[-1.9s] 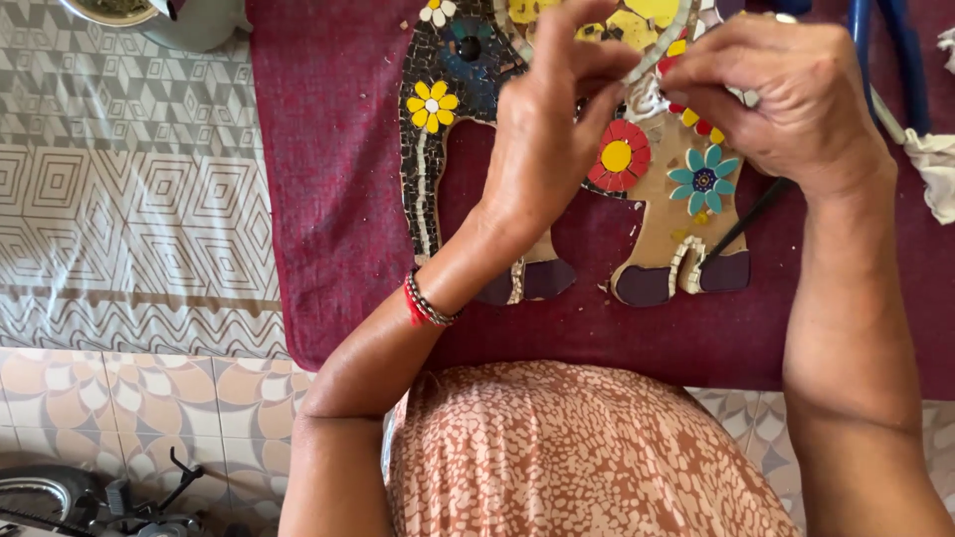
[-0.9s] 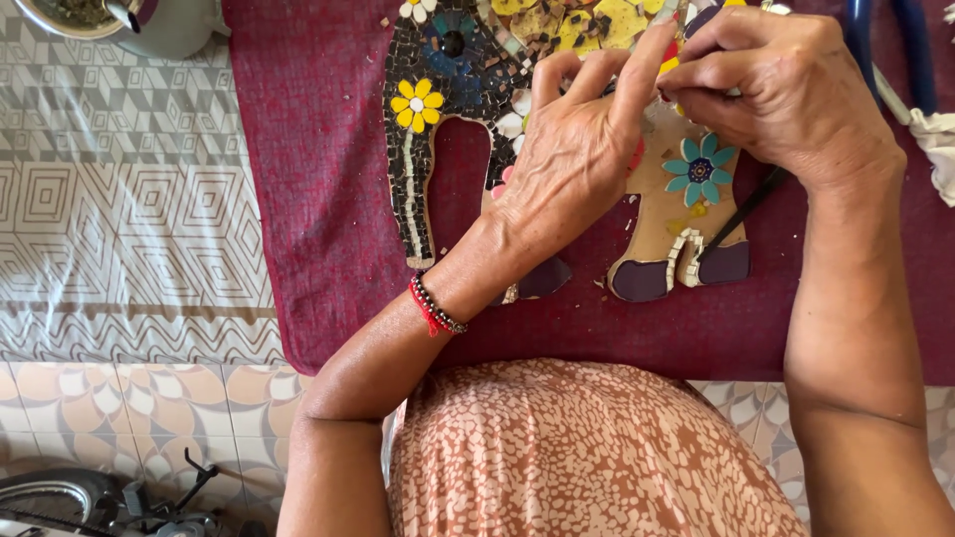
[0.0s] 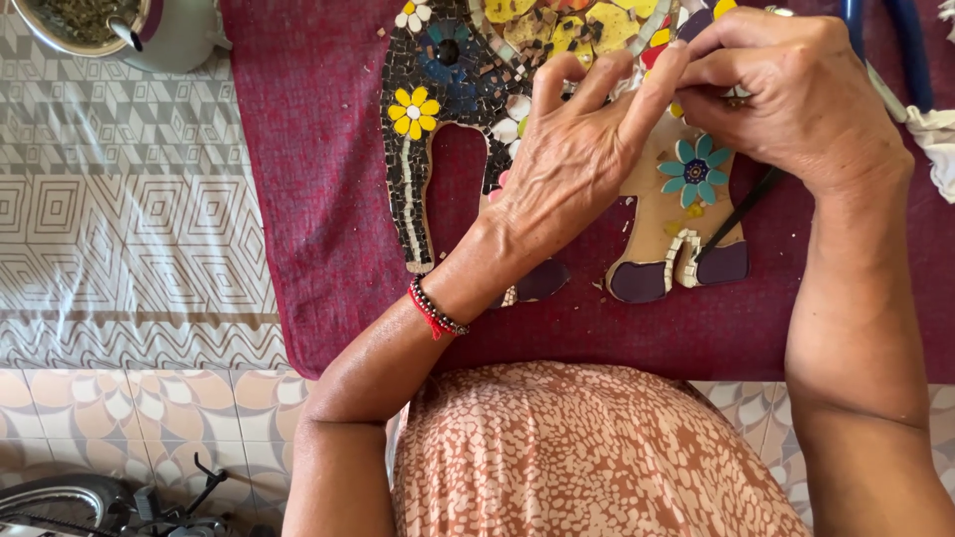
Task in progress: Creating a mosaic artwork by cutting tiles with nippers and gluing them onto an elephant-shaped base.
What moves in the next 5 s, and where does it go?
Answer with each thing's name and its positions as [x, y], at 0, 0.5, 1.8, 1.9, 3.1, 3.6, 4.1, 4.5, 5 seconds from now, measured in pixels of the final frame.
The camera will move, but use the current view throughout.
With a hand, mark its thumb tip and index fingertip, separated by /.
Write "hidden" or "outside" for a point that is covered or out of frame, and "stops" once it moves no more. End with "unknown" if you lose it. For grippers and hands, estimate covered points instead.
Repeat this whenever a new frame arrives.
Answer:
small black tile piece: hidden hidden hidden hidden hidden [608, 63] [599, 74] [608, 81] [623, 93]
left hand: [616, 106]/[674, 47] [615, 107]/[671, 52] [592, 103]/[649, 22] [587, 97]/[643, 16] [513, 82]/outside [592, 79]/[566, 2] [584, 77]/[536, 25] [596, 84]/[543, 34] [525, 50]/[503, 11]
right hand: [677, 75]/[675, 81] [682, 90]/[678, 92] [676, 96]/[674, 101] [681, 84]/[689, 101] [623, 33]/[626, 35] [601, 64]/[618, 45] [610, 77]/[637, 20] [607, 64]/[619, 63] [628, 81]/[633, 80]

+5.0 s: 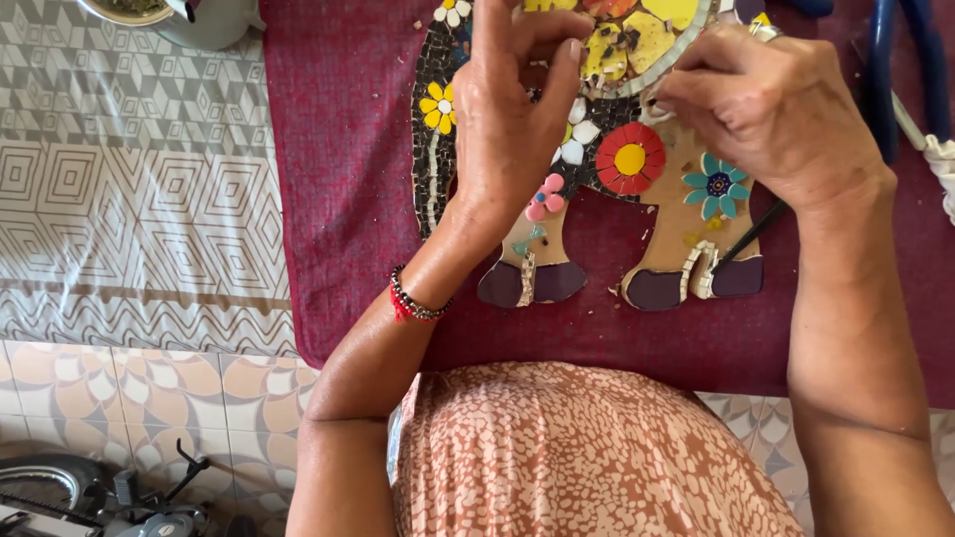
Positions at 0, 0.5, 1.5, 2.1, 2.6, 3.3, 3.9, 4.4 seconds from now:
left hand: [566, 50]/[551, 10] [572, 55]/[557, 27] [558, 52]/[565, 29] [537, 51]/[557, 17] [534, 56]/[561, 1] [555, 51]/[577, 34] [562, 51]/[575, 48] [560, 56]/[574, 50]
right hand: [658, 90]/[664, 89] [653, 73]/[664, 80] [652, 82]/[655, 80] [643, 8]/[659, 19] [605, 25]/[618, 19] [667, 53]/[678, 46] [662, 67]/[662, 73] [655, 63]/[665, 80]

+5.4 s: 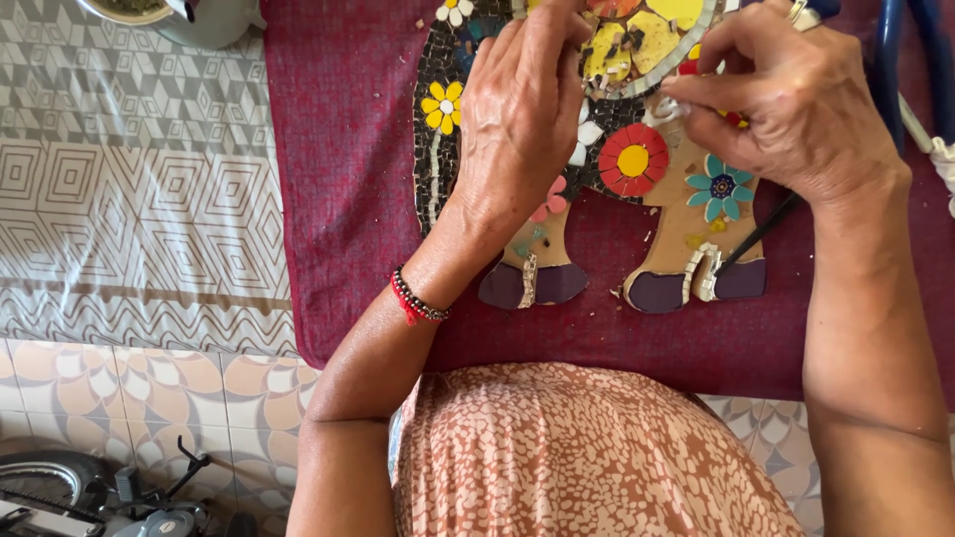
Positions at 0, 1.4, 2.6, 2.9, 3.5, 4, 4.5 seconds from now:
small black tile piece: hidden hidden [637, 43] [632, 61] [639, 70] [650, 69] [650, 72]
left hand: [560, 52]/[579, 45] [571, 74]/[598, 1] [622, 67]/[582, 2] [624, 72]/[588, 8] [632, 85]/[620, 18] [637, 84]/[642, 60] [640, 89]/[641, 67]
right hand: [678, 91]/[671, 91] [643, 37]/[661, 48] [638, 48]/[649, 34] [619, 60]/[636, 45] [633, 46]/[658, 42] [639, 72]/[664, 60] [643, 70]/[658, 54]

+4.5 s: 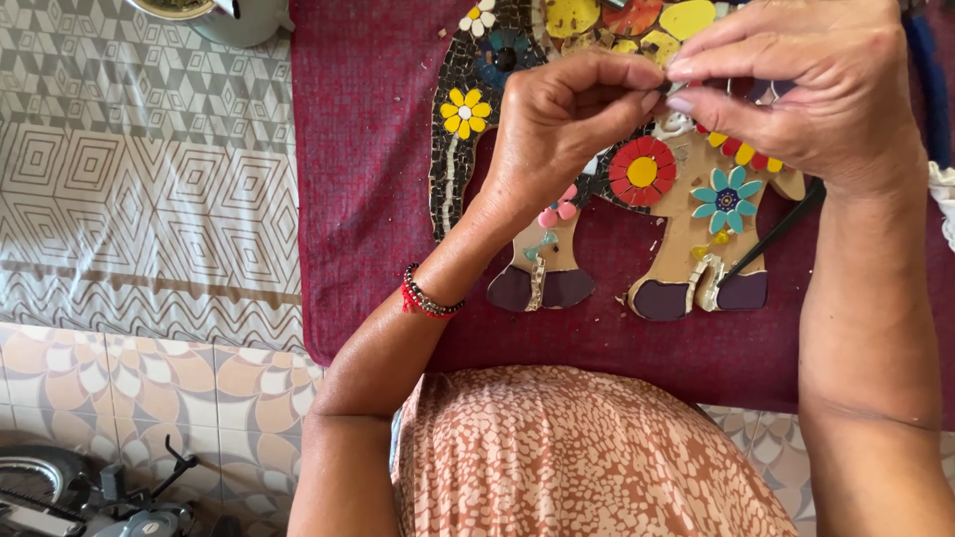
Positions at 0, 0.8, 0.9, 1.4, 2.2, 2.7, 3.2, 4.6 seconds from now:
small black tile piece: [664, 88] hidden hidden hidden [648, 75] [657, 86] [669, 81] [682, 91]
left hand: [654, 103]/[656, 83] [607, 88]/[665, 33] [610, 88]/[664, 30] [637, 84]/[644, 25] [637, 69]/[601, 38] [647, 79]/[599, 49] [650, 89]/[613, 51] [582, 69]/[589, 22]
right hand: [658, 86]/[672, 72] [650, 58]/[652, 51] [647, 49]/[652, 54] [664, 60]/[673, 46] [641, 68]/[651, 58] [656, 77]/[660, 70] [678, 61]/[686, 60] [686, 89]/[689, 87]

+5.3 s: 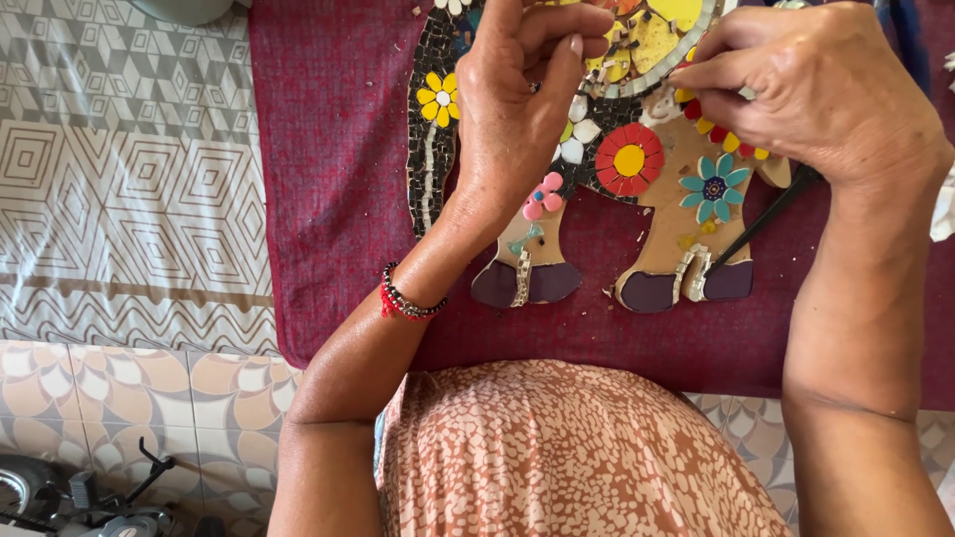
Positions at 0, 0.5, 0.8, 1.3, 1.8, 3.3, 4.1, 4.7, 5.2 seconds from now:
left hand: [565, 45]/[568, 3] [564, 50]/[567, 8] [566, 48]/[575, 9] [564, 50]/[572, 11] [529, 20]/outside [539, 11]/outside [537, 10]/outside [555, 18]/outside [554, 17]/[569, 2]
right hand: [694, 85]/[675, 82] [685, 101]/[673, 86] [694, 83]/[682, 74] [685, 95]/[676, 91] [667, 94]/[671, 96] [673, 22]/[697, 39] [647, 54]/[647, 39] [645, 46]/[647, 49] [635, 48]/[638, 42]

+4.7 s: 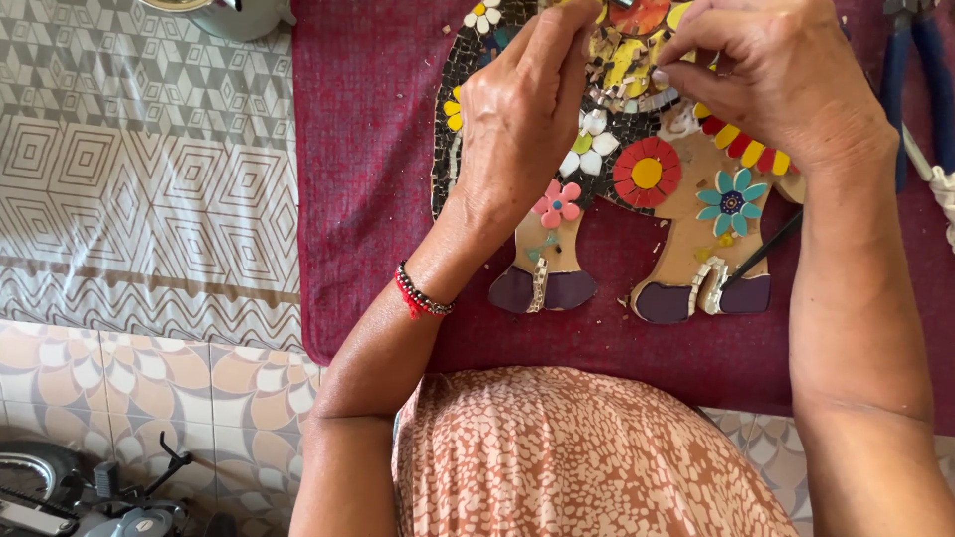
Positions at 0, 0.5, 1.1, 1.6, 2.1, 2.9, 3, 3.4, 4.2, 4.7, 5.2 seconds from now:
small black tile piece: hidden hidden [653, 63] [654, 84] [694, 93] [686, 96] [686, 96] [686, 96] hidden hidden hidden
left hand: [578, 35]/[591, 17] [577, 33]/[591, 20] [629, 84]/[626, 11] [646, 85]/[626, 32] [594, 55]/[599, 34] [590, 59]/[601, 41] [590, 58]/[602, 40] [591, 59]/[600, 40] [589, 55]/[600, 39] [588, 56]/[600, 38] [565, 60]/[596, 37]
right hand: [665, 62]/[667, 64] [655, 63]/[658, 58] [653, 44]/[668, 47] [650, 76]/[662, 72] [695, 93]/[707, 88] [682, 96]/[700, 90] [676, 102]/[698, 88] [680, 101]/[701, 84] [725, 95]/[689, 103] [730, 97]/[692, 92] [728, 97]/[692, 95]

